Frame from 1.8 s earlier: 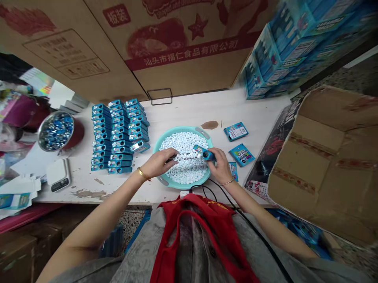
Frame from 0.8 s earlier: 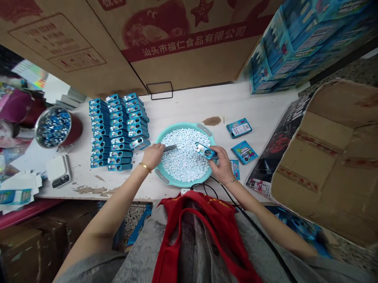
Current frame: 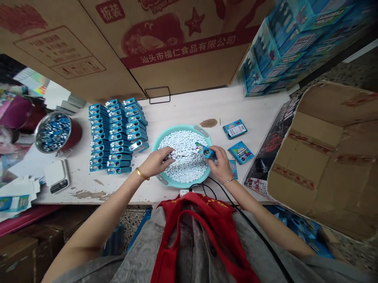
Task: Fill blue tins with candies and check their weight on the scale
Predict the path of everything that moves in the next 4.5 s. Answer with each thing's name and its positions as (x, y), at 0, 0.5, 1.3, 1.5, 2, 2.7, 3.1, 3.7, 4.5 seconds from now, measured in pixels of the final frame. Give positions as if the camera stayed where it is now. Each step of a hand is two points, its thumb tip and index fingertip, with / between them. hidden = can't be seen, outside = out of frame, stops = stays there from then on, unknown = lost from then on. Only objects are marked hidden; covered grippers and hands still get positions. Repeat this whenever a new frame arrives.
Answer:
blue candy tin: (205, 150) (197, 158) (143, 149) (140, 153) (138, 149) stops
blue candy tin: (232, 170) (232, 170) (225, 169) (223, 159) (236, 154) (219, 154) (200, 153) (200, 153) (213, 152)
narrow metal scoop: (176, 155) (188, 158) (138, 144) (138, 147) (161, 161) (187, 157) (184, 155) (179, 145) (181, 156)
left hand: (175, 160)/(176, 156) (181, 163)/(186, 160) (140, 156)/(136, 151) (137, 153)/(133, 151) (155, 165)/(157, 162) (185, 161)/(186, 156) (176, 161)/(178, 158) (167, 150)/(171, 149) (176, 161)/(180, 155)
right hand: (210, 158)/(208, 149) (202, 164)/(197, 155) (218, 168)/(234, 157) (215, 164)/(230, 150) (241, 151)/(233, 142) (217, 159)/(222, 151) (204, 160)/(202, 152) (205, 160)/(202, 151) (214, 158)/(215, 149)

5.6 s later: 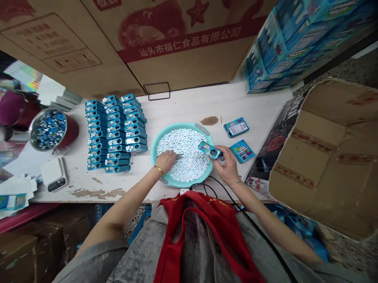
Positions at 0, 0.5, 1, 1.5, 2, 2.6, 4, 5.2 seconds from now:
blue candy tin: (211, 151) (218, 151) (198, 155) (209, 150) (221, 147) (198, 157) (140, 157) (139, 156)
blue candy tin: (242, 151) (242, 151) (242, 151) (242, 151) (242, 151) (242, 151) (240, 145) (219, 155)
narrow metal scoop: (178, 156) (189, 157) (190, 155) (172, 143) (186, 154) (189, 158) (133, 153) (186, 154)
left hand: (175, 159)/(175, 159) (186, 159)/(187, 154) (183, 158)/(185, 155) (166, 145)/(168, 145) (184, 157)/(189, 153) (181, 161)/(184, 158) (137, 160)/(131, 154) (183, 158)/(183, 152)
right hand: (214, 158)/(214, 148) (218, 158)/(222, 149) (204, 162)/(200, 152) (212, 158)/(213, 148) (219, 155)/(226, 146) (205, 164)/(201, 154) (244, 138)/(242, 138) (225, 160)/(219, 156)

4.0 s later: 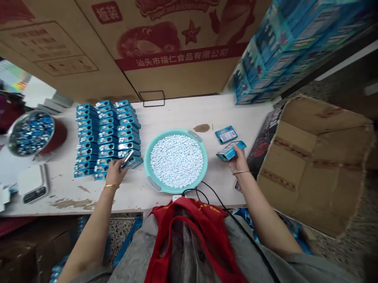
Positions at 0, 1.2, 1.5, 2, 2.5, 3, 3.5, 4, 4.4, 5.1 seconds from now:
blue candy tin: (231, 151) (212, 161) (203, 162) (195, 166) (203, 161) (210, 155) (194, 161) (198, 158) (208, 155) (194, 162)
narrow metal scoop: (126, 159) (181, 160) (172, 158) (184, 164) (166, 150) (182, 161) (186, 159) (166, 155) (185, 163) (186, 159)
left hand: (131, 166)/(125, 161) (178, 164)/(178, 158) (170, 165)/(172, 157) (173, 167)/(176, 164) (161, 154)/(166, 153) (177, 165)/(181, 159) (176, 165)/(182, 161) (160, 159)/(165, 158) (182, 168)/(188, 163) (178, 164)/(183, 161)
right hand: (234, 144)/(233, 145) (218, 165)/(212, 162) (205, 172)/(210, 164) (198, 174)/(198, 163) (202, 168)/(205, 160) (207, 164)/(210, 156) (202, 168)/(196, 157) (205, 166)/(202, 155) (208, 163)/(210, 154) (200, 168)/(195, 158)

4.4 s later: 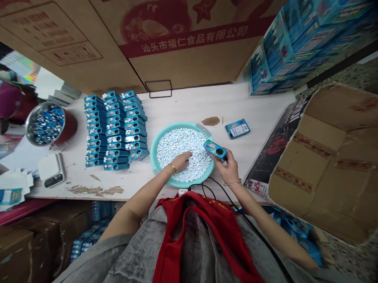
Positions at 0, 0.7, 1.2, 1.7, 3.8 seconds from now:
blue candy tin: (216, 150) (201, 158) (205, 155) (218, 150) (131, 160)
narrow metal scoop: (191, 156) (192, 154) (173, 147) (188, 152) (132, 155)
left hand: (187, 162)/(193, 157) (183, 159)/(189, 156) (167, 153)/(170, 149) (188, 158)/(192, 151) (132, 166)/(128, 159)
right hand: (215, 158)/(218, 149) (206, 163)/(201, 153) (211, 162)/(207, 151) (218, 158)/(222, 149) (230, 130)/(236, 125)

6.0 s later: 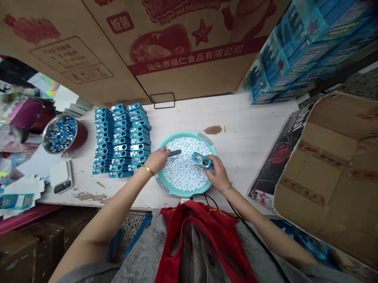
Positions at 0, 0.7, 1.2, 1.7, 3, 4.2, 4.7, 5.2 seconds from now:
blue candy tin: (202, 160) (211, 157) (198, 164) (209, 157) (199, 163) (201, 159) (200, 161) (209, 157)
narrow metal scoop: (174, 153) (185, 163) (194, 161) (180, 154) (194, 161) (189, 164) (187, 155) (187, 169)
left hand: (168, 157)/(171, 157) (179, 168)/(183, 163) (186, 167)/(191, 166) (176, 161)/(181, 160) (182, 165)/(186, 164) (180, 170)/(185, 168) (176, 164)/(183, 157) (182, 176)/(187, 171)
right hand: (206, 167)/(204, 157) (211, 165)/(212, 156) (203, 170)/(197, 160) (210, 164)/(211, 154) (205, 170)/(201, 160) (208, 168)/(203, 158) (204, 167)/(202, 158) (207, 163)/(210, 155)

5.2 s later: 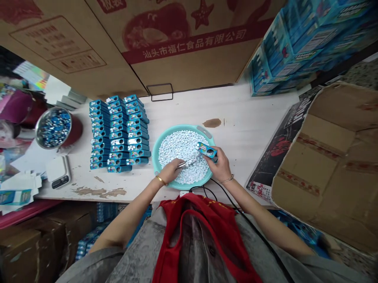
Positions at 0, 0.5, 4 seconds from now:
blue candy tin: (207, 151) (194, 156) (129, 178)
narrow metal scoop: (185, 163) (187, 160) (180, 178)
white digital scale: (58, 171) (58, 171) (84, 220)
left hand: (181, 170)/(185, 165) (176, 165)/(181, 164) (85, 235)/(87, 236)
right hand: (206, 157)/(209, 148) (199, 163)/(195, 154) unknown

